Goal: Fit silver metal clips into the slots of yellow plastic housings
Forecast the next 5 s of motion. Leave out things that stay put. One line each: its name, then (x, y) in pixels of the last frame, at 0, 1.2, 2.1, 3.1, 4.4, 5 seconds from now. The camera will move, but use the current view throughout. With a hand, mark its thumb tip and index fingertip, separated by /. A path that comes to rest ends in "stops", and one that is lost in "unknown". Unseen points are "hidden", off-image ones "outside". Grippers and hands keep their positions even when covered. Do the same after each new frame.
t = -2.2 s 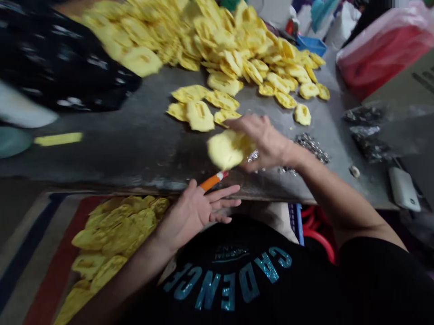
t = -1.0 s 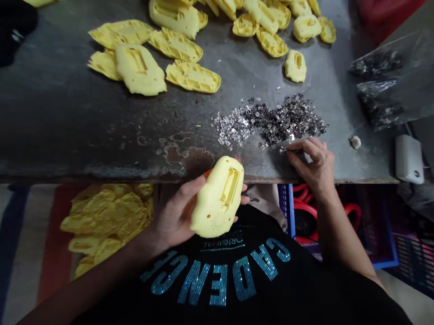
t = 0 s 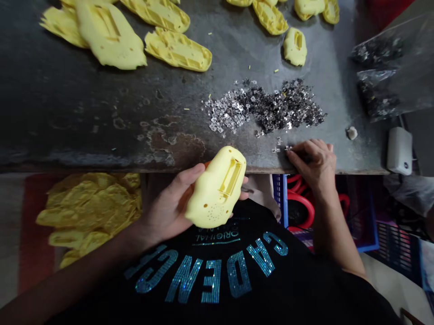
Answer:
yellow plastic housing: (217, 187) (230, 189) (220, 200) (220, 201) (132, 150) (188, 158)
small silver metal clip: (288, 149) (283, 159) (245, 172) (249, 174) hidden hidden
left hand: (204, 160)/(240, 167) (217, 167)/(251, 172) (211, 175)/(246, 180) (205, 177)/(246, 176) (132, 184)/(158, 129) (173, 171)/(199, 148)
right hand: (288, 151)/(293, 156) (284, 166)/(282, 163) (254, 180)/(242, 178) (254, 177)/(242, 167) (262, 138)/(263, 138) (265, 138)/(266, 139)

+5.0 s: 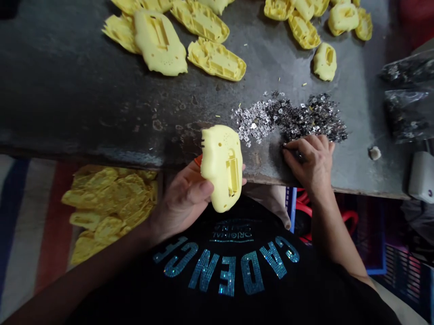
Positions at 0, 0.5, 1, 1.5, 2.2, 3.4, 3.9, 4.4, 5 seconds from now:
yellow plastic housing: (222, 167) (227, 170) (227, 170) (242, 186) (247, 199) (249, 203) (265, 208) (277, 207) (204, 161)
small silver metal clip: hidden hidden (274, 151) (262, 180) (258, 189) (272, 193) hidden hidden hidden
left hand: (211, 180)/(230, 156) (216, 176)/(232, 153) (201, 166)/(237, 157) (223, 175)/(256, 179) (233, 179)/(267, 182) (237, 197)/(264, 179) (259, 237)/(265, 192) (270, 222)/(277, 200) (182, 166)/(212, 146)
right hand: (286, 149)/(287, 149) (281, 149)/(278, 149) (277, 151)/(278, 150) (265, 185)/(261, 186) (266, 195)/(257, 193) (272, 194)/(269, 179) (267, 202)/(275, 171) (284, 201)/(304, 174) (272, 144)/(264, 138)

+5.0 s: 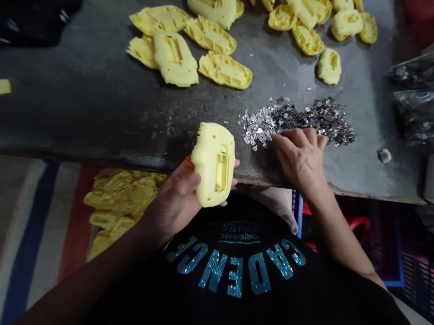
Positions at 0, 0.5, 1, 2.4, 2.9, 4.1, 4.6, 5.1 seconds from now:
yellow plastic housing: (214, 164) (218, 171) (223, 175) (248, 205) (247, 199) (208, 202) (152, 193) hidden
yellow plastic housing: (225, 70) (225, 70) (225, 70) (225, 70) (225, 70) (225, 70) (225, 70) (238, 87)
small silver metal clip: hidden hidden (271, 167) (259, 187) (260, 184) hidden hidden hidden
left hand: (195, 169)/(221, 150) (201, 176)/(226, 153) (206, 180)/(231, 159) (237, 193)/(266, 190) (233, 190)/(269, 178) (202, 218)/(222, 187) (128, 208)/(148, 193) unknown
right hand: (278, 148)/(270, 142) (282, 158)/(278, 158) (274, 165)/(274, 168) (264, 187)/(263, 193) (270, 188)/(260, 190) (218, 191)/(206, 164) (192, 146)/(182, 117) (239, 116)/(243, 94)

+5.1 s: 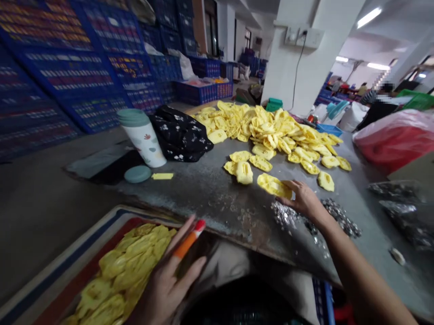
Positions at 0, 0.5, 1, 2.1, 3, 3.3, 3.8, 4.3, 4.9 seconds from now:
yellow plastic housing: (275, 186) (292, 298) (283, 250) (287, 271) (288, 275) (287, 277) (289, 273) (291, 274) (286, 274)
small silver metal clip: hidden hidden (322, 248) (301, 251) (297, 251) (297, 251) (302, 253) (303, 253) (299, 246)
right hand: (273, 201)/(275, 188) outside/(296, 287) (324, 251)/(325, 251) (307, 260)/(298, 252) (309, 259)/(298, 251) (305, 258)/(295, 253) (303, 256)/(302, 253) (300, 256)/(309, 259) (301, 248)/(302, 251)

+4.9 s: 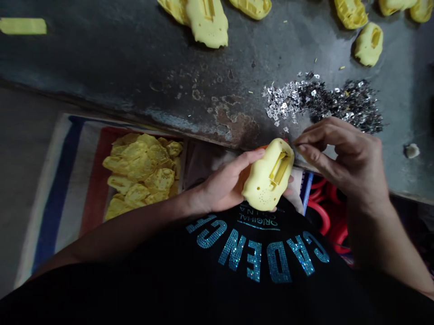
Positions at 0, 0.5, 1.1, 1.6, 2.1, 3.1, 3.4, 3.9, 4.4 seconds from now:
yellow plastic housing: (269, 175) (273, 181) (290, 199) (288, 203) (235, 135) (254, 141) (270, 157) (276, 175) (276, 177)
small silver metal clip: hidden hidden hidden hidden hidden hidden (302, 166) (301, 167) (287, 161)
left hand: (270, 147)/(288, 148) (270, 182)/(281, 153) (288, 235)/(302, 186) (267, 223)/(294, 172) (236, 178)/(242, 116) (241, 142)/(258, 127) (259, 150)/(276, 144) (267, 158)/(293, 157) (268, 161)/(290, 154)
right hand: (296, 148)/(296, 151) (289, 169)/(293, 156) (304, 189)/(314, 177) (305, 178)/(309, 165) (278, 164)/(277, 161) (304, 156)/(302, 158) (307, 166)/(305, 169) (304, 169)/(305, 170) (290, 160)/(290, 165)

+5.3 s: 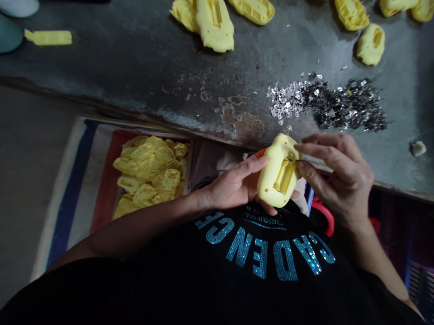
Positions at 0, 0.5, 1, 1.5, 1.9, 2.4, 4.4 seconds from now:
yellow plastic housing: (279, 170) (279, 168) (262, 139) (267, 145) (269, 153) (279, 167) hidden
small silver metal clip: hidden hidden (311, 112) (307, 129) (315, 142) (300, 163) hidden
left hand: (269, 154)/(292, 152) (277, 176)/(279, 163) (252, 134)/(264, 121) (256, 126)/(278, 134) (261, 135)/(282, 144) (272, 147)/(293, 157) (148, 185)/(117, 159)
right hand: (297, 161)/(293, 146) (284, 165)/(295, 138) (314, 111)/(310, 112) (311, 129)/(312, 130) (311, 145)/(313, 146) (301, 168)/(301, 168) (206, 53)/(227, 16)

